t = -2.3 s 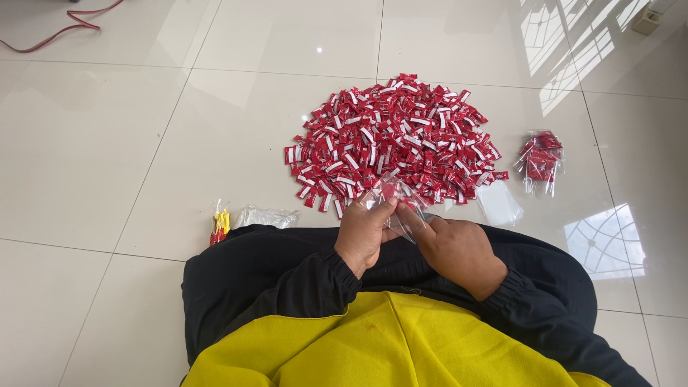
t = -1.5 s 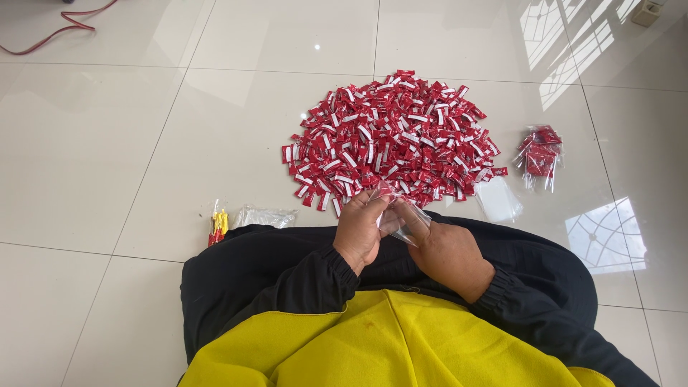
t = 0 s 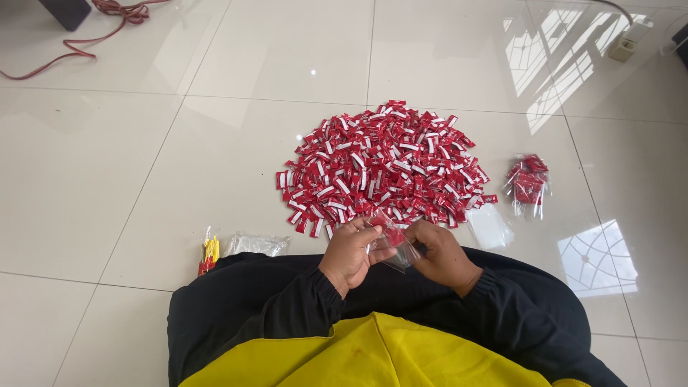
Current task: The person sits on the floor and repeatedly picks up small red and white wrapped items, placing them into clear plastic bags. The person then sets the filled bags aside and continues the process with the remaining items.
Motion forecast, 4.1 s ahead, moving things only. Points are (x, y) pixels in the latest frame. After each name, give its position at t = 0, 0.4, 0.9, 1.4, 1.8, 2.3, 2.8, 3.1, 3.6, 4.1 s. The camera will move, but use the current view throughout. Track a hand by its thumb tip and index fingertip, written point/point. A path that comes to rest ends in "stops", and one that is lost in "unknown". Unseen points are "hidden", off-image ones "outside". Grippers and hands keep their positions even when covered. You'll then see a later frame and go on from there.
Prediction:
clear plastic bag: (390, 241) (385, 234) (387, 242) (379, 228) (371, 226) (375, 224) (387, 232) stops
red and white wrapped packet: (386, 230) (382, 223) (384, 227) (373, 215) (363, 212) (365, 209) (376, 215) (380, 214) hidden hidden
red and white wrapped packet: hidden hidden (423, 227) (420, 230) (413, 236) (408, 237) (406, 239) (406, 241) (395, 239) (387, 237)
left hand: (381, 226)/(375, 223) (372, 223)/(371, 219) (377, 225)/(377, 217) (362, 213)/(362, 208) (353, 210)/(350, 207) (354, 208)/(351, 204) (366, 212)/(368, 209) (370, 216)/(375, 207) stops
right hand: (407, 245)/(406, 245) (406, 240)/(408, 219) (439, 218)/(416, 219) (429, 240)/(422, 222) (426, 249)/(422, 231) (416, 246)/(417, 239) (417, 257)/(415, 239) (424, 254)/(421, 241) (427, 267)/(415, 246) (420, 273)/(412, 252)

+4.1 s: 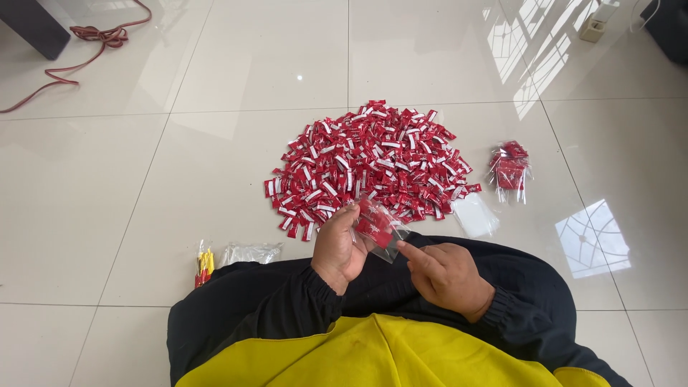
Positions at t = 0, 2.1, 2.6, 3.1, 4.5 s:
clear plastic bag: (380, 228) (342, 217) (347, 201) (360, 209) (354, 197)
left hand: (356, 208)/(365, 200) (330, 210)/(326, 204) (338, 196)/(334, 190) (346, 198)/(345, 192) (328, 184)/(331, 176)

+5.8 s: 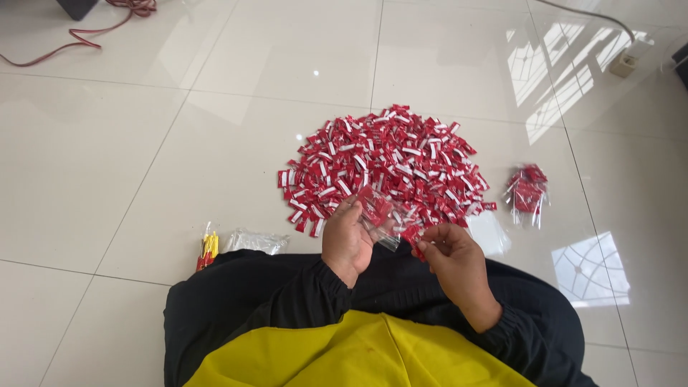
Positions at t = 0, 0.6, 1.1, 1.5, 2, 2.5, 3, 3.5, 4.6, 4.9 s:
clear plastic bag: (378, 216) (393, 220) (395, 222) (398, 226) (403, 229) stops
red and white wrapped packet: (414, 239) (403, 240) (398, 236) (398, 234) (395, 234) (392, 236) (391, 236) hidden hidden hidden
left hand: (356, 201)/(360, 193) (365, 205)/(370, 196) (372, 206)/(377, 199) (374, 207)/(380, 203) (381, 208)/(387, 206) (378, 211)/(387, 206) (377, 209)/(386, 204) (380, 212)/(392, 205) (391, 221)/(397, 209) (388, 218)/(393, 206)
right hand: (420, 244)/(422, 234) (418, 250)/(414, 237) (423, 255)/(407, 241) (428, 265)/(407, 243) (426, 267)/(403, 243) (426, 269)/(407, 241) (435, 268)/(416, 243) (425, 271)/(401, 249) (433, 259)/(411, 232) (435, 264)/(411, 237)

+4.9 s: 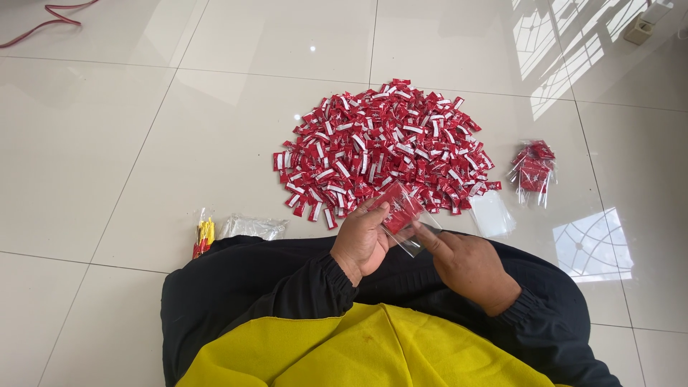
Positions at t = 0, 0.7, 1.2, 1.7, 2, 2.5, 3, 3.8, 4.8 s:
clear plastic bag: (403, 216) (399, 214) (422, 230) (499, 150) stops
clear plastic bag: hidden hidden hidden (487, 215) (479, 218) (480, 213) (377, 223) (373, 247) (341, 232)
left hand: (389, 203)/(394, 190) (387, 203)/(392, 190) (395, 223)/(393, 213) (382, 221)/(390, 217) (378, 223)/(387, 220) (381, 223)/(381, 217) (375, 221)/(379, 215) (379, 237)/(374, 243) (335, 214)/(335, 218)
right hand: (437, 249)/(412, 222) (441, 247)/(423, 231) (444, 232)/(443, 227) (527, 206)/(532, 205) (479, 238)/(491, 229) (474, 211)/(475, 210) (389, 235)/(398, 212) (384, 253)/(382, 262) (407, 224)/(395, 219)

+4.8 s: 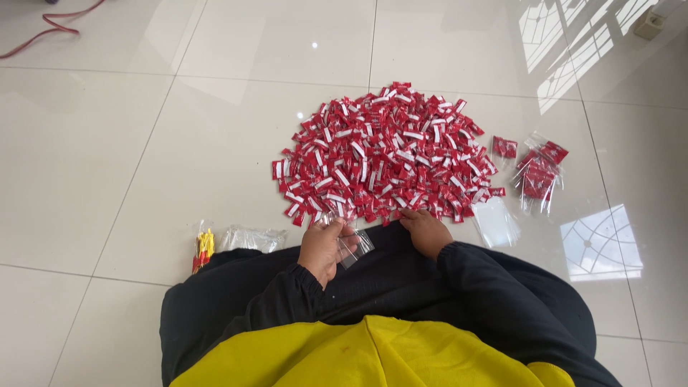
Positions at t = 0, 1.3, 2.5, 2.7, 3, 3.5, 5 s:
clear plastic bag: (346, 239) (351, 226) (353, 208) (354, 206) (353, 210) (350, 207) (371, 224)
red and white wrapped packet: hidden (436, 205) (410, 231) (405, 218) (400, 224) (393, 223) (375, 215)
left hand: (339, 221)/(340, 225) (344, 206)/(347, 211) (342, 187)/(351, 191) (344, 188)/(356, 194) (341, 186)/(355, 192) (341, 185)/(355, 189) (365, 206)/(364, 210)
right hand: (412, 228)/(400, 223) (438, 216)/(435, 203) (411, 228)/(408, 216) (402, 231)/(409, 228) (407, 233)/(407, 217) (401, 233)/(403, 223) (403, 245)/(379, 228)

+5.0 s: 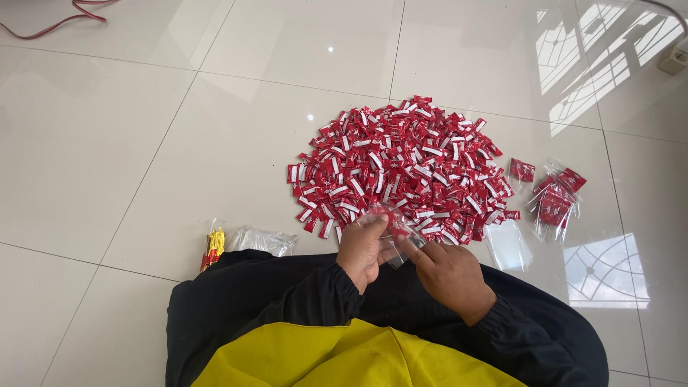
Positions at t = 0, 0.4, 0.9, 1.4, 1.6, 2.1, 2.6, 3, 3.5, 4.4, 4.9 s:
clear plastic bag: (389, 233) (390, 236) (374, 232) (387, 237) (389, 242) (392, 223) (418, 231) (400, 218) (403, 219) (410, 222) (408, 222)
red and white wrapped packet: (394, 225) (391, 218) (375, 217) (386, 224) (389, 229) (390, 209) (421, 213) (398, 197) (398, 198) stops
red and white wrapped packet: hidden hidden hidden hidden hidden (437, 206) (452, 251) (454, 246) (447, 250) (424, 234) (408, 232)
left hand: (384, 214)/(383, 218) (390, 220)/(391, 222) (366, 214)/(365, 218) (379, 220)/(377, 221) (384, 223)/(385, 225) (386, 202)/(390, 203) (418, 209)/(419, 212) (396, 197)/(399, 198) (393, 199)/(393, 203) (402, 203)/(402, 203) (398, 203)/(402, 205)
right hand: (421, 257)/(399, 238) (418, 261)/(396, 237) (445, 236)/(437, 228) (441, 237)/(435, 230) (436, 232)/(438, 225) (449, 211)/(445, 202) (461, 259)/(463, 247) (462, 258)/(465, 246) (454, 259)/(458, 247) (436, 249)/(442, 242) (443, 261)/(424, 244)

